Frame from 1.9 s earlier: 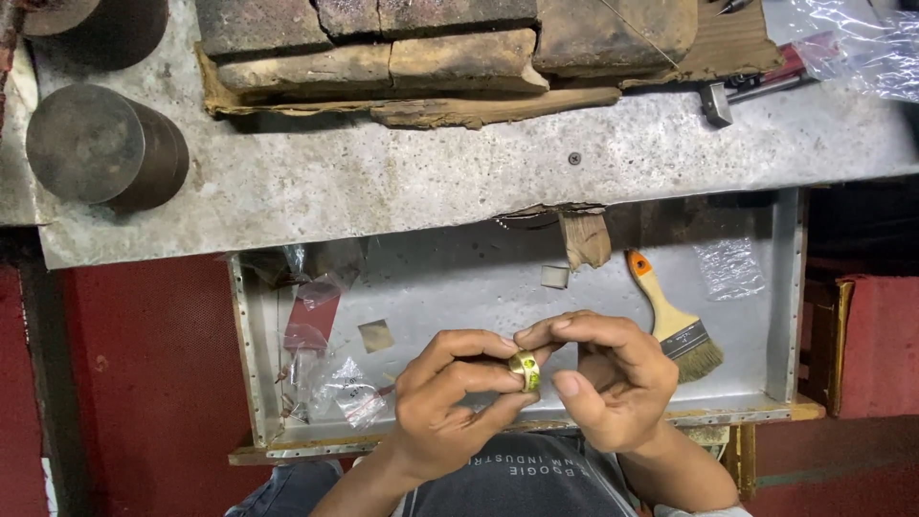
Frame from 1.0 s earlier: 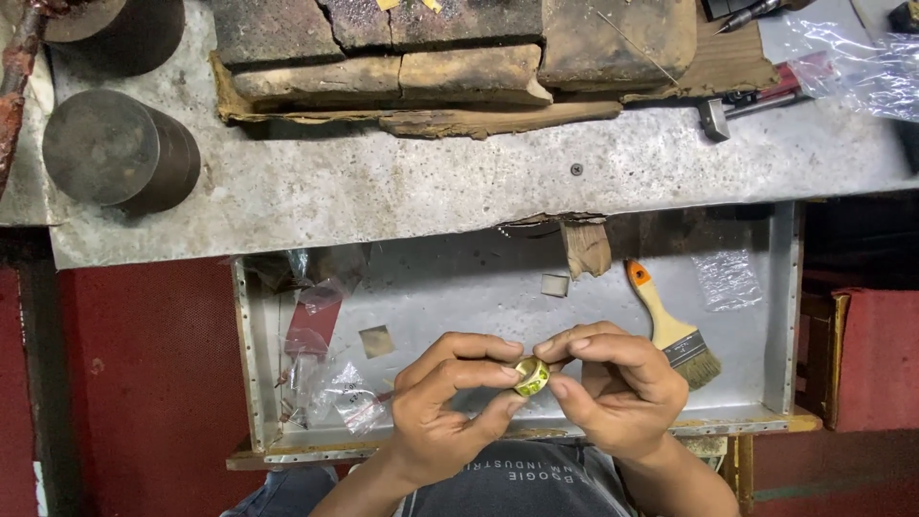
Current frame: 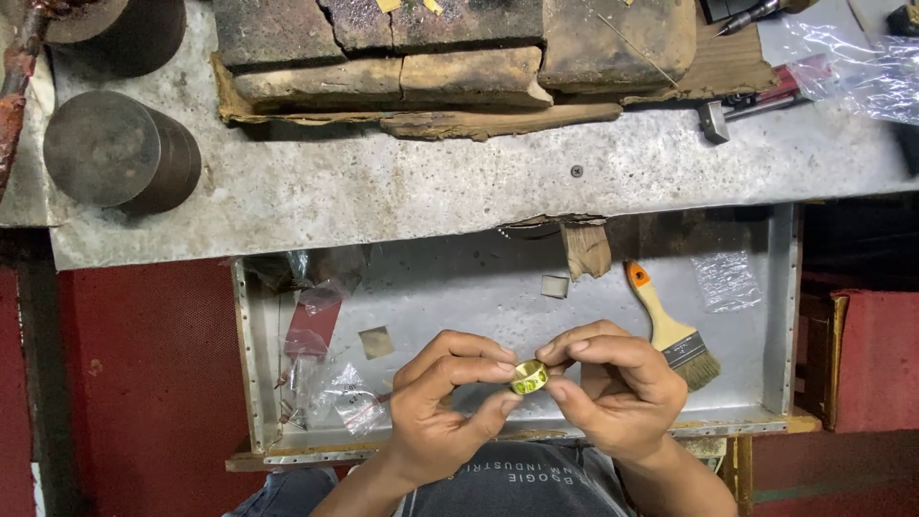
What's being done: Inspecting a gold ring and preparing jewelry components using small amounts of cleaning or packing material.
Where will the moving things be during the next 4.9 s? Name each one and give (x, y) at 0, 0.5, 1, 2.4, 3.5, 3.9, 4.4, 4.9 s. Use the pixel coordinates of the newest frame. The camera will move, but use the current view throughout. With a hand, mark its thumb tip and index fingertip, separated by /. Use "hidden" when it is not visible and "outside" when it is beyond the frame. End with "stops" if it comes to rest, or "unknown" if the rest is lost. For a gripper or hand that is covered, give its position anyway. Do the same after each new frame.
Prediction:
wide gold ring with green pattern: (528, 378) (526, 376) (523, 377) (525, 378) (521, 378) (516, 379) (668, 272) outside
left hand: (513, 393)/(508, 369) (512, 389)/(506, 364) (506, 389)/(503, 364) (508, 392)/(503, 370) (503, 388)/(500, 363) (496, 386)/(495, 366) (480, 350)/(485, 325) (454, 333)/(457, 311)
right hand: (550, 382)/(572, 351) (548, 383)/(573, 353) (545, 384)/(570, 354) (544, 382)/(566, 349) (541, 386)/(568, 353) (535, 391)/(549, 350) (646, 283)/(673, 266) outside

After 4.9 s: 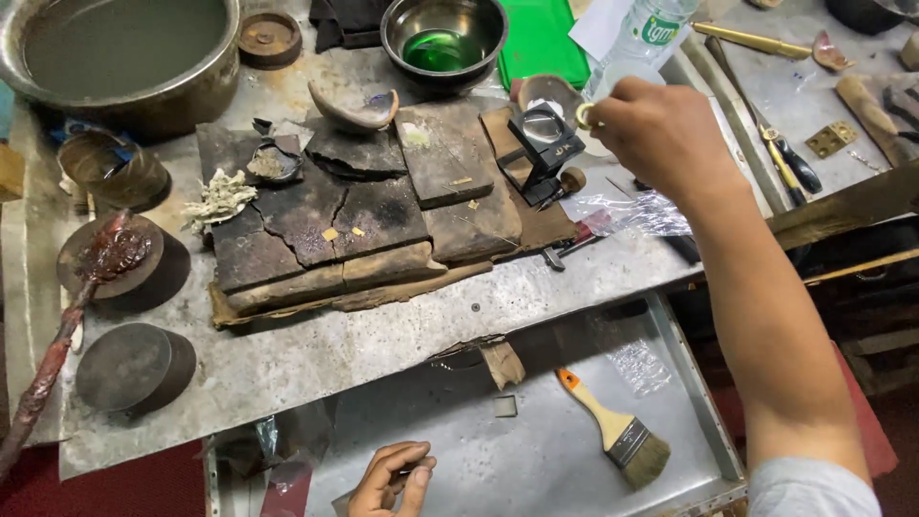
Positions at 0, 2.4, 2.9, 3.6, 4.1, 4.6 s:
wide gold ring with green pattern: (586, 115) (542, 124) stops
left hand: (423, 467)/(423, 445) (482, 426)/(458, 409) (410, 400)/(504, 451) (412, 474)/(417, 473) (439, 420)/(457, 404) (439, 405)/(456, 386)

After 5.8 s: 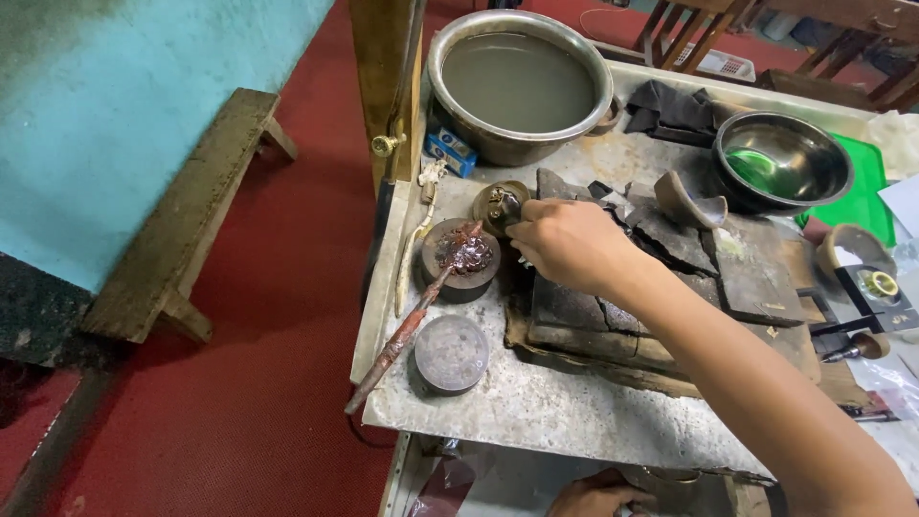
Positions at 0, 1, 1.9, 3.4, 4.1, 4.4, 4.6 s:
small brown cup: (503, 207) (484, 202) (482, 202) (490, 203) stops
small gold jewelry piece: hidden hidden hidden (500, 170) (503, 177) (522, 161) (495, 157)
left hand: outside/(656, 499) (636, 505)/(652, 494) (642, 508)/(655, 498) outside/(657, 503) (504, 197)/(500, 170) (516, 179)/(515, 155) (494, 161)/(500, 145)
right hand: (515, 245)/(537, 251) (511, 194)/(507, 201) (502, 194)/(491, 199) (510, 160)/(512, 157) (516, 166)/(518, 179) (522, 161)/(527, 184) (520, 152)/(530, 170)

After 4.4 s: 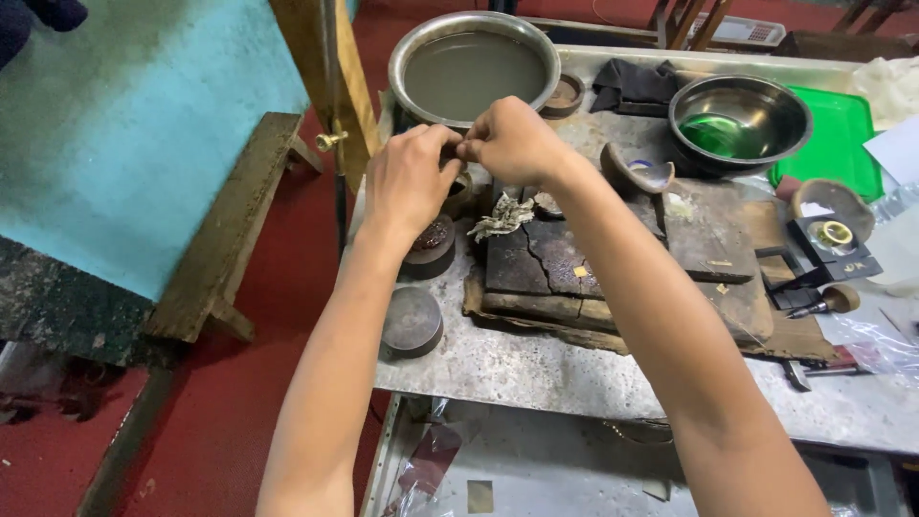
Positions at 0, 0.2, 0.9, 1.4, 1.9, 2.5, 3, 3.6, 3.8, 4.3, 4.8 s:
worn cream toothbrush: hidden hidden hidden hidden hidden hidden (554, 226) (466, 196) (459, 187) (465, 190) (481, 188)
small gold jewelry piece: (461, 146) (436, 145) (382, 138) (372, 150) (352, 146) (352, 145) (411, 146) (417, 141) (417, 142) (419, 142) (425, 147)
left hand: (458, 163)/(454, 141) (435, 149)/(441, 134) (384, 143)/(385, 131) (373, 153)/(375, 140) (355, 152)/(360, 139) (354, 151)/(357, 136) (402, 149)/(412, 133) (405, 141)/(403, 128) (407, 146)/(406, 134) (410, 147)/(411, 132) (413, 156)/(418, 139)
right hand: (461, 147)/(467, 167) (459, 138)/(474, 154) (351, 239)/(345, 236) (343, 235)/(339, 235) (352, 237)/(355, 259) (414, 233)/(400, 222) (607, 263)/(605, 235) (492, 247)/(491, 233) (485, 237)/(483, 223) (494, 239)/(490, 228) (495, 235)/(482, 229)

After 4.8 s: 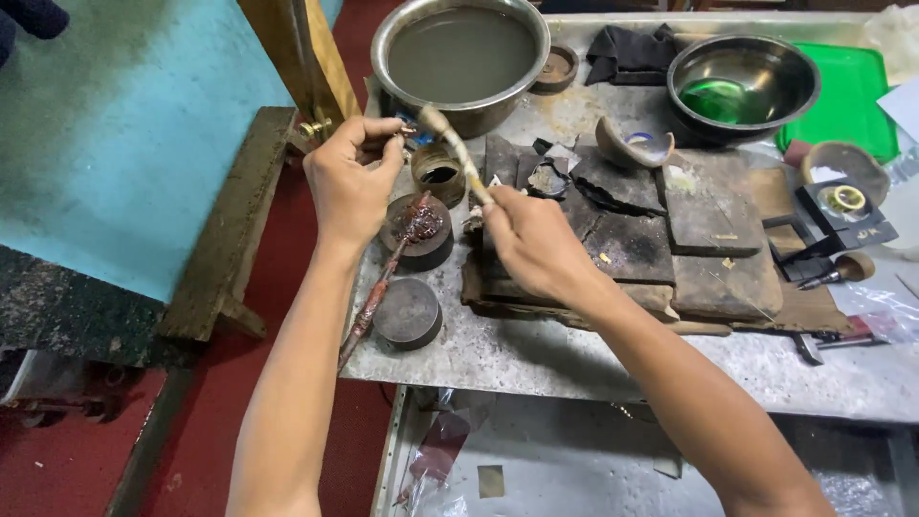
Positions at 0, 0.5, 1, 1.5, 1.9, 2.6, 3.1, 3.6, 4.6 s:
worn cream toothbrush: (470, 169) (461, 158) (454, 168) (468, 149) (467, 154) (464, 167) (450, 186) (445, 192) (472, 201)
small gold jewelry piece: (408, 131) (405, 130) (400, 135) (407, 134) (405, 135) (415, 163) (400, 155) (385, 146) (359, 140)
left hand: (396, 141)/(400, 123) (389, 123)/(396, 125) (394, 130)/(404, 133) (391, 134)/(401, 141) (395, 140)/(403, 141) (405, 152)/(406, 147) (387, 147)/(392, 133) (371, 145)/(377, 133) (342, 136)/(346, 133)
right hand: (486, 218)/(474, 212) (483, 218)/(476, 209) (485, 207)/(474, 194) (482, 212)/(478, 206) (483, 211)/(479, 205) (489, 217)/(485, 211) (486, 241)/(480, 235) (491, 243)/(488, 239) (504, 239)/(499, 215)

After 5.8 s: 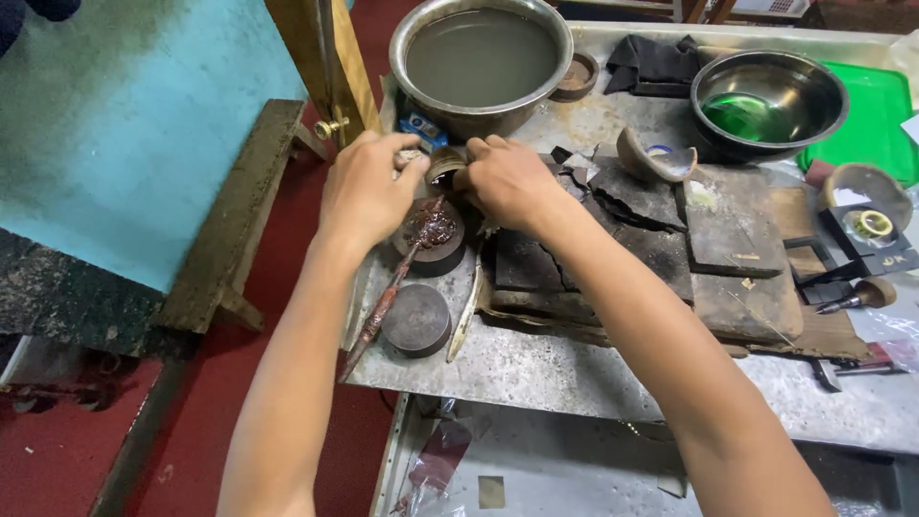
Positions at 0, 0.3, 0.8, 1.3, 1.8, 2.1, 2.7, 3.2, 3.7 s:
small brown cup: (448, 169) (448, 165) (445, 180) (467, 180) (462, 176) (459, 174) stops
small gold jewelry piece: hidden hidden hidden hidden hidden hidden hidden (526, 145) (569, 196)
crumpled stained tissue: (488, 225) (488, 225) (488, 225) (488, 225) (488, 225) (488, 225) (488, 225) (488, 225) (561, 235)
left hand: (420, 161)/(416, 143) (404, 179)/(400, 162) (431, 169)/(434, 153) (450, 163)/(456, 154) (448, 160)/(454, 153) (449, 159)/(455, 151) (432, 158)/(439, 148) (502, 206)/(492, 183) (509, 209)/(514, 188)
right hand: (475, 186)/(477, 182) (469, 190)/(480, 186) (491, 177)/(482, 164) (509, 186)/(491, 186) (472, 165)/(479, 165) (469, 160)/(479, 161) (471, 154)/(472, 153) (536, 144)/(544, 140) (582, 203)/(585, 198)

